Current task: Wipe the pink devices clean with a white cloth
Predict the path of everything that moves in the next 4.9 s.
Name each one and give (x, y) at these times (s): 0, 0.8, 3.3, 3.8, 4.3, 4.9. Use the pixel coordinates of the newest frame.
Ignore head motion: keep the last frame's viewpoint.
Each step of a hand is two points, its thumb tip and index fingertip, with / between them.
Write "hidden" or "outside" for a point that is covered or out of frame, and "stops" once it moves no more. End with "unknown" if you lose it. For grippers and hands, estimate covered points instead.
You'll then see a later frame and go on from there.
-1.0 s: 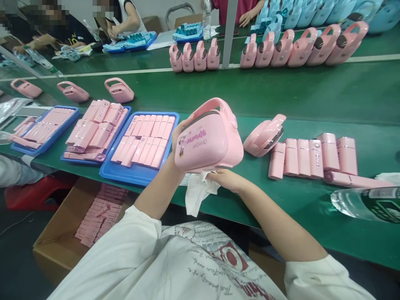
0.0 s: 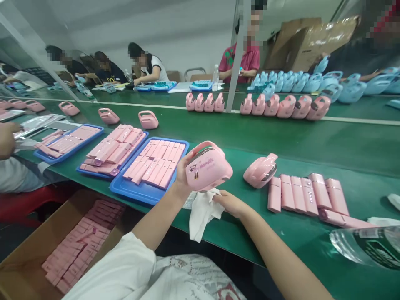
white cloth: (204, 212) (203, 204) hidden (204, 154) (219, 156) (223, 167)
pink speaker with handle: (208, 167) (157, 121) hidden (183, 102) stops
pink speaker with handle: (148, 120) (148, 120) (148, 120) (177, 108) (171, 155) (200, 178)
left hand: (195, 150)/(207, 145) (152, 105)/(152, 108) unknown
right hand: (208, 199)/(207, 202) (208, 191)/(207, 190) unknown

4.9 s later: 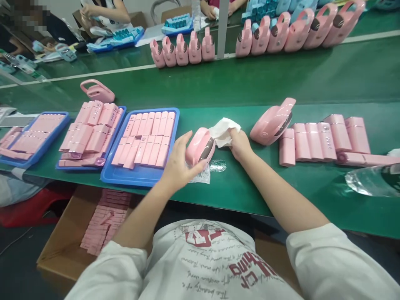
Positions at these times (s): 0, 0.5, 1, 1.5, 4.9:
white cloth: (223, 131) (211, 130) (204, 131) (204, 131) (209, 133)
pink speaker with handle: (201, 148) (210, 155) (219, 157) (217, 154) (203, 139)
left hand: (203, 158)/(195, 129) (210, 165)/(197, 140) (214, 168)/(201, 140) (210, 165)/(201, 138) unknown
right hand: (226, 127)/(223, 128) (212, 164)/(206, 145) (210, 166)/(203, 141) (208, 165)/(202, 140) (210, 160)/(204, 143)

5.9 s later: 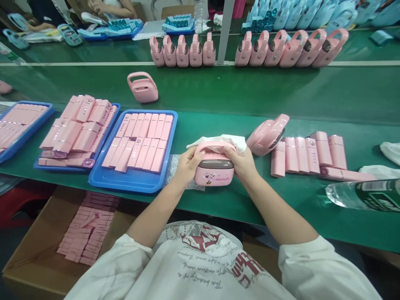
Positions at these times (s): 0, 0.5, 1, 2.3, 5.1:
white cloth: (220, 142) (277, 164) (279, 207) (224, 141) (213, 150)
pink speaker with handle: (214, 166) (220, 118) (213, 80) (270, 94) (270, 94)
pink speaker with handle: (143, 88) (143, 88) (143, 88) (194, 156) (194, 151)
pink stick microphone: (278, 158) (278, 158) (274, 166) (278, 108) (278, 108)
left hand: (204, 151)/(210, 150) (209, 111)/(207, 111) (216, 86)/(211, 81) (196, 144)/(199, 144) (207, 177)/(182, 149)
right hand: (223, 146)/(217, 145) (266, 147)/(276, 163) (274, 180)/(276, 172) (225, 135)/(222, 136) (205, 165)/(199, 149)

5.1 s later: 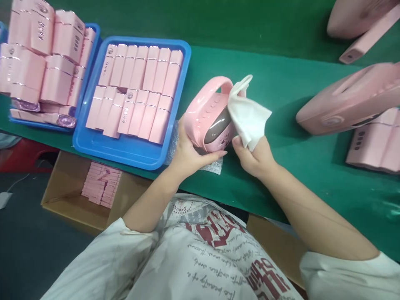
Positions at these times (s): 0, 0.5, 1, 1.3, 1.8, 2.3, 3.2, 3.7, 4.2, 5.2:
white cloth: (248, 117) (223, 133) (258, 104) (285, 103) (297, 115) (297, 125) (302, 120) (379, 150) (357, 149) (338, 50)
pink speaker with handle: (211, 117) (199, 127) (207, 128) (221, 130) (226, 132) (236, 117) (246, 154) (248, 19) outside hidden
pink stick microphone: (364, 143) (364, 143) (364, 143) (364, 143) (364, 143) (364, 143) (364, 143) (364, 143) (362, 125) hidden
left hand: (226, 158)/(192, 110) (218, 154)/(195, 115) (202, 135)/(197, 112) (179, 106)/(217, 114) (179, 103)/(213, 92) (202, 99)/(219, 78) (221, 116)/(233, 122) (261, 18)/outside outside unknown
right hand: (229, 143)/(221, 113) (212, 168)/(204, 135) (262, 114)/(235, 90) (271, 135)/(258, 86) (290, 134)/(255, 109) (250, 156)/(277, 96) (293, 104)/(254, 112) (361, 155)/(369, 158) (343, 153)/(346, 158) outside/(346, 16)

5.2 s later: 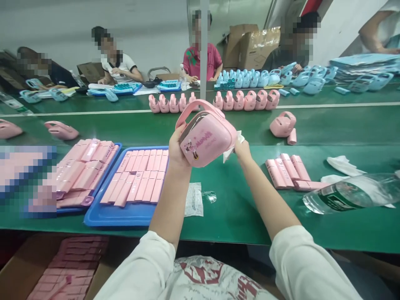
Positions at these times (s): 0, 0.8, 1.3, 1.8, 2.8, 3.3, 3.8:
white cloth: (233, 146) (240, 132) (244, 129) (238, 127) (231, 132) (239, 143) (235, 149)
pink speaker with handle: (206, 135) (208, 140) (209, 144) (212, 145) (211, 147) (206, 137) (214, 136)
right hand: (231, 135)/(229, 137) (234, 147)/(224, 133) (237, 143)/(228, 131) (236, 138)/(227, 127) (223, 139)/(218, 129) (212, 161)/(220, 141) (224, 145)/(225, 130)

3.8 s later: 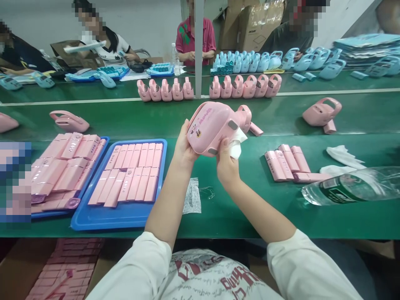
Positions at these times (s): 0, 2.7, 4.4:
white cloth: (236, 143) (217, 135) (221, 169)
pink speaker with handle: (212, 128) (211, 119) (211, 119)
pink stick microphone: (115, 189) (84, 207) (210, 190)
left hand: (189, 118)/(202, 115) (120, 206)/(115, 204) (190, 190)/(208, 197)
right hand: (225, 139)/(224, 121) (214, 138)/(217, 135) (227, 164)/(217, 165)

